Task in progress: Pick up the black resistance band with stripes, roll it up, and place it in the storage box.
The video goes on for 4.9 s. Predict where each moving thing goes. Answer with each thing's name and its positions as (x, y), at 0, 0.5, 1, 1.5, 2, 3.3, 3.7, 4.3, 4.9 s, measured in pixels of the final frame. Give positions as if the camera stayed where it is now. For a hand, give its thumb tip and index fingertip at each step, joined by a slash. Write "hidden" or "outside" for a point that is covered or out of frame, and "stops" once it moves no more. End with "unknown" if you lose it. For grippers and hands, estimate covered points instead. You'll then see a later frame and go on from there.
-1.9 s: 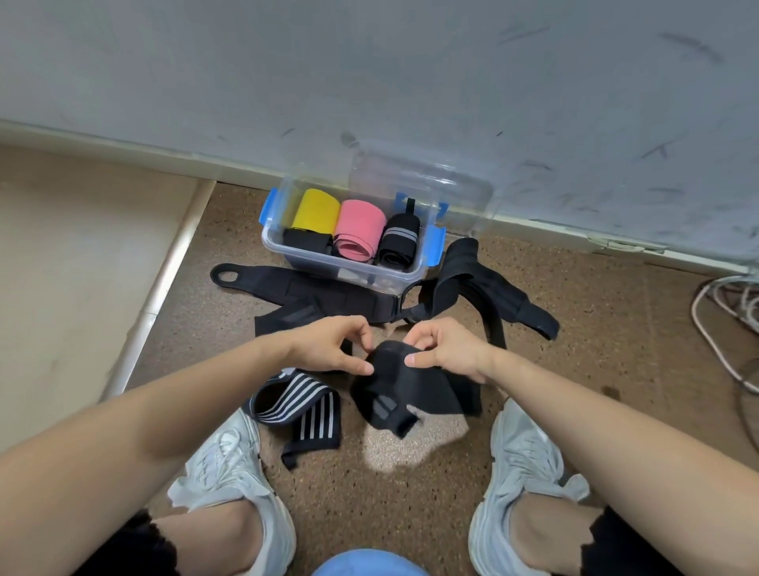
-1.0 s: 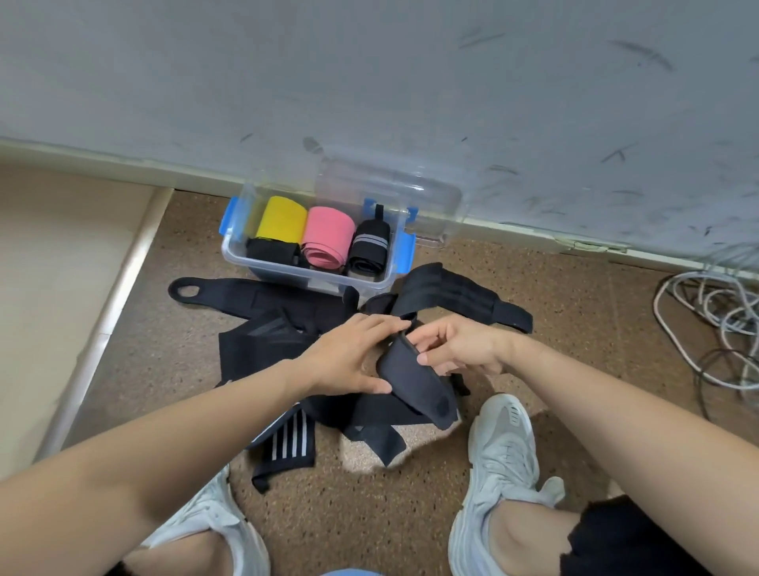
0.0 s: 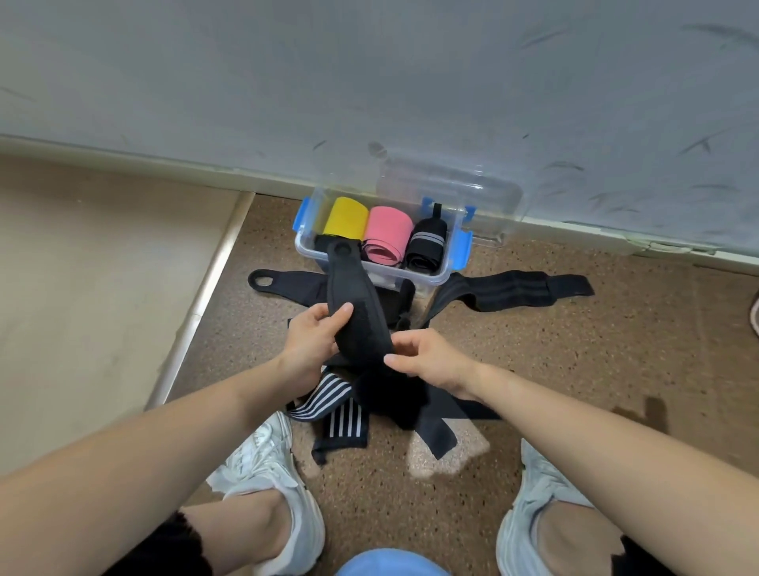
black thumb-hole wrist wrap with K logo: (358, 311) (344, 301) (312, 304) (323, 306) (328, 285) (461, 213) (487, 181) (535, 116) (432, 197)
black thumb-hole wrist wrap with K logo: (311, 287) (311, 287) (311, 287) (366, 306) (367, 318) hidden hidden hidden hidden
black band with white stripes: (328, 404) (328, 404) (328, 404) (328, 404) (328, 404) (343, 400) (372, 435) (388, 392) (372, 396)
long plain black band: (468, 291) (447, 313) (485, 329) (523, 345) stops
black band with white rectangular label: (320, 324) (320, 324) (320, 324) (320, 324) (320, 324) (374, 346) (378, 422) stops
left hand: (349, 305)/(353, 307) (343, 322)/(348, 315) (305, 319)/(305, 313) (319, 328)/(312, 309) (328, 273)/(328, 246) (411, 225)/(427, 199) (450, 251)/(432, 252) (486, 123)/(484, 123) (405, 92)/(384, 57)
right hand: (385, 358)/(375, 354) (423, 342)/(418, 310) (459, 358)/(457, 341) (445, 330)/(425, 307) (419, 266)/(419, 266) (522, 153)/(527, 151) (644, 139)/(647, 135) (625, 163)/(630, 162) (554, 199)/(547, 203)

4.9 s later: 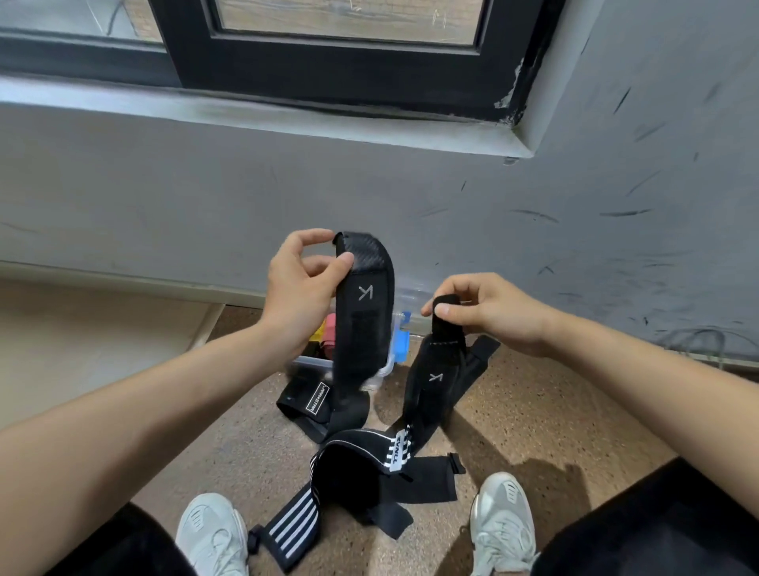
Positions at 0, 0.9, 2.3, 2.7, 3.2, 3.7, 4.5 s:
black thumb-hole wrist wrap with K logo: (363, 315) (376, 311) (362, 244) (375, 230) (377, 250) (377, 279) (352, 300)
black thumb-hole wrist wrap with K logo: (435, 371) (419, 342) (373, 325) (378, 322) (396, 326) (371, 351) (364, 348)
black band with white stripes: (330, 451) (333, 437) (302, 433) (294, 436) (311, 429) stops
left hand: (346, 256)/(334, 239) (376, 268)/(380, 222) (340, 222)/(332, 162) (342, 206)/(311, 157) (357, 235)/(361, 223) (372, 260)/(369, 237) (345, 223)/(344, 214)
right hand: (438, 312)/(435, 314) (419, 275)/(407, 275) (377, 262)/(399, 229) (386, 266)/(385, 234) (395, 279)/(383, 241) (397, 239)/(388, 223) (374, 263)/(371, 236)

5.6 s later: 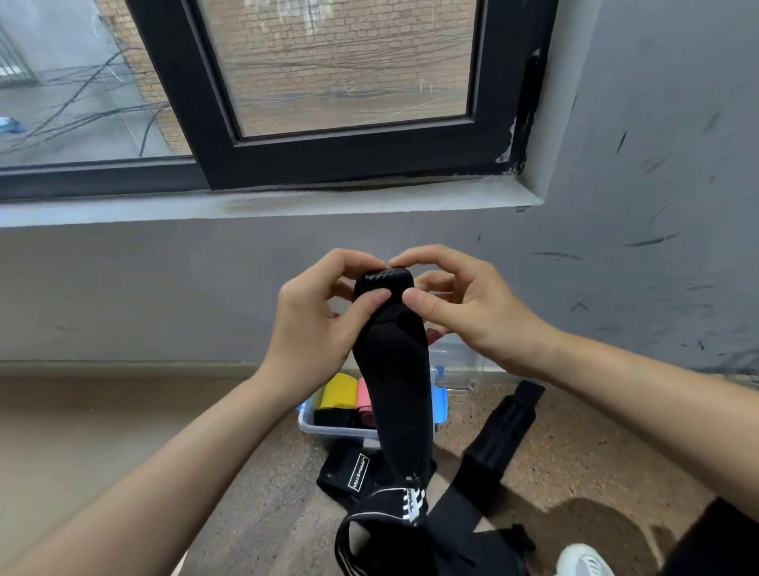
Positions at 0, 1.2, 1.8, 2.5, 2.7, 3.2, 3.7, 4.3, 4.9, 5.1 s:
black thumb-hole wrist wrap with K logo: (391, 356) (396, 364) (390, 318) (396, 313) (391, 319) (385, 316) (396, 308) (391, 296) stops
black thumb-hole wrist wrap with K logo: (398, 398) (394, 401) (391, 354) (399, 345) (395, 350) (387, 347) (396, 340) (390, 329) (396, 314) (395, 315)
black band with white stripes: (362, 513) (353, 525) (380, 503) (387, 463) (386, 464) (373, 470) (378, 476) (376, 478) (379, 472) (381, 467)
left hand: (382, 291)/(380, 273) (396, 315)/(392, 282) (388, 263)/(383, 228) (379, 256)/(389, 261) (379, 274)/(385, 265) (384, 280)/(380, 251) (390, 272)/(394, 267) (386, 269)/(386, 256) (399, 294)/(382, 248) (393, 270)/(393, 268)
right hand: (404, 295)/(393, 268) (419, 328)/(418, 279) (408, 256)/(393, 248) (402, 276)/(392, 251) (398, 285)/(388, 257) (397, 262)/(381, 265) (402, 284)/(394, 256) (398, 280)/(381, 269) (407, 270)/(391, 249) (407, 286)/(393, 252)

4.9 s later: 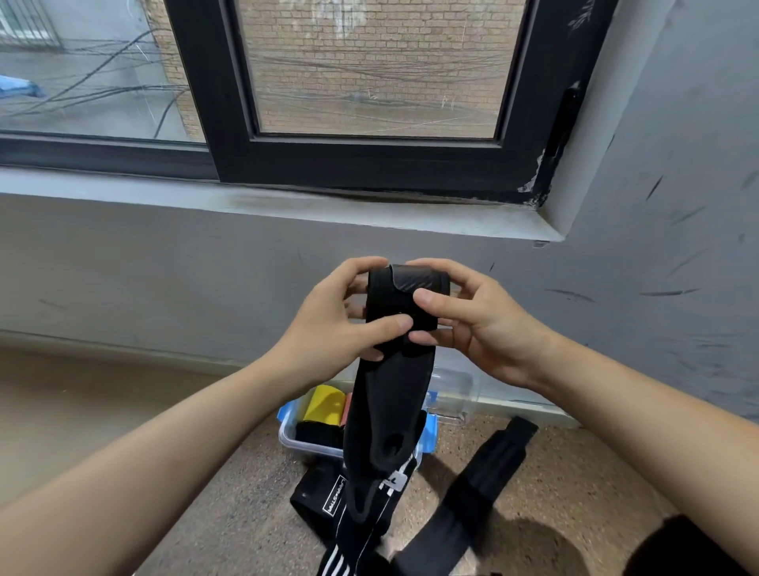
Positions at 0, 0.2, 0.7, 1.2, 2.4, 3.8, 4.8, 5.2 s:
black thumb-hole wrist wrap with K logo: (403, 323) (403, 327) (396, 321) (402, 313) (411, 309) (396, 331) (318, 326) (361, 347)
black thumb-hole wrist wrap with K logo: (400, 344) (399, 345) (393, 333) (399, 328) (410, 314) (396, 331) (326, 322) (369, 342)
black band with white stripes: (362, 523) (365, 517) (359, 512) (363, 506) (366, 474) (400, 450) (433, 457) (422, 534)
left hand: (407, 323)/(393, 270) (403, 297)/(403, 293) (395, 308)/(389, 278) (401, 323)/(393, 274) (393, 316)/(391, 271) (392, 363)/(404, 276) (308, 330)/(322, 282) (354, 357)/(368, 304)
right hand: (419, 299)/(403, 273) (416, 315)/(405, 276) (405, 302)/(390, 292) (420, 293)/(406, 273) (406, 327)/(415, 276) (415, 360)/(434, 330) (471, 370)/(474, 370) (416, 374)/(421, 337)

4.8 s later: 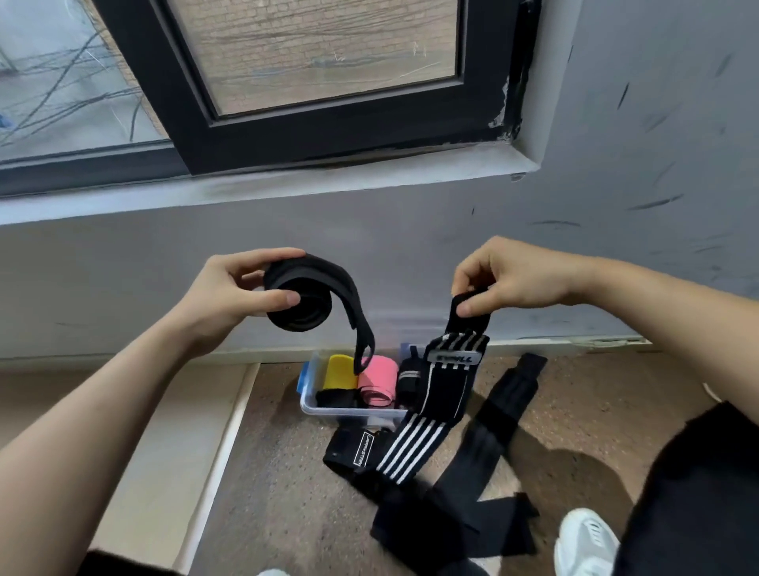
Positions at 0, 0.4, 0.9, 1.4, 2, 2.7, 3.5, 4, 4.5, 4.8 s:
black thumb-hole wrist wrap with K logo: (304, 293) (347, 306) (372, 287) (387, 280) (379, 301) (390, 292) (392, 252) (394, 257) (371, 258) (375, 299)
black thumb-hole wrist wrap with K logo: (311, 289) (354, 300) (376, 286) (387, 280) (380, 305) (390, 296) (392, 252) (394, 257) (371, 258) (375, 299)
black band with white stripes: (439, 398) (445, 466) stops
left hand: (293, 299)/(301, 252) (340, 316)/(348, 265) (360, 303)/(360, 239) (383, 281)/(364, 245) (367, 285)/(364, 269) (385, 326)/(387, 250) (380, 289)/(352, 216) (400, 298)/(375, 241) (355, 247)/(333, 255) (357, 301)/(338, 307)
right hand: (458, 311)/(461, 310) (402, 322)/(403, 287) (391, 314)/(399, 259) (406, 315)/(393, 263) (391, 341)/(371, 252) (395, 299)/(386, 244) (392, 279)/(398, 221) (401, 247)/(419, 237) (391, 276)/(406, 244) (386, 304)/(383, 271)

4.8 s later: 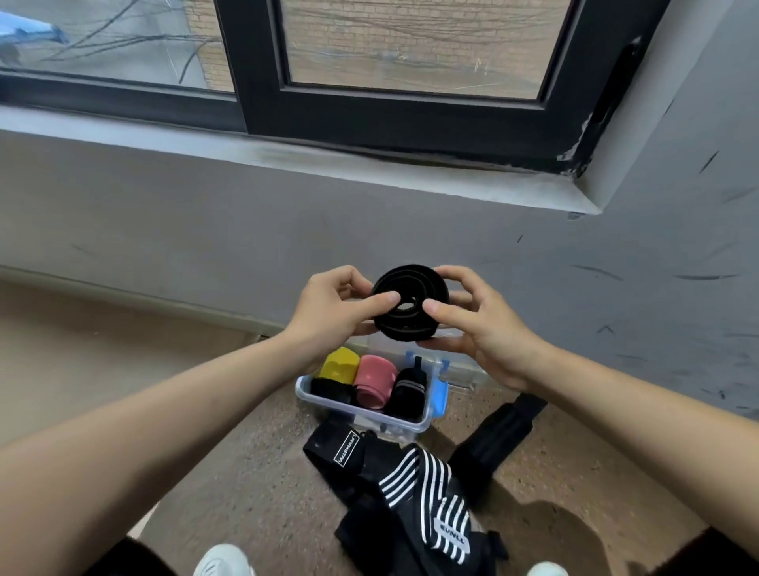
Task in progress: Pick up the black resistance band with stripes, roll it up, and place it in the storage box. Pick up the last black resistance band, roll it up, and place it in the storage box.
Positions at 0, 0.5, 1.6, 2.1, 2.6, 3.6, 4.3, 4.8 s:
black thumb-hole wrist wrap with K logo: (410, 303) (393, 348) (383, 394) (389, 405) (387, 414) (393, 406) stops
black thumb-hole wrist wrap with K logo: (410, 303) (393, 348) (383, 394) (389, 405) (387, 414) (393, 406) stops
black band with white stripes: (427, 487) (427, 487) (427, 487) (427, 487) (427, 487) (429, 493) (424, 477) (423, 453)
long plain black band: (483, 454) (483, 454) (483, 454) (483, 454) (483, 454) (483, 454) (483, 454) (440, 494)
plain black band with thumb loop: (382, 540) (382, 540) (382, 540) (382, 540) (382, 540) (393, 543) (375, 564) (375, 564)
left hand: (391, 300)/(370, 302) (387, 353)/(380, 330) (377, 392)/(379, 366) (380, 406)/(379, 389) (379, 406)/(378, 398) (373, 535)/(377, 508) (347, 508)/(350, 487) (367, 547)/(370, 548)
right hand: (422, 311)/(425, 278) (392, 370)/(403, 325) (389, 399)/(377, 371) (391, 400)/(382, 386) (381, 411)/(380, 396) (462, 508)/(454, 490) (497, 437)/(506, 440) (458, 495)/(452, 471)

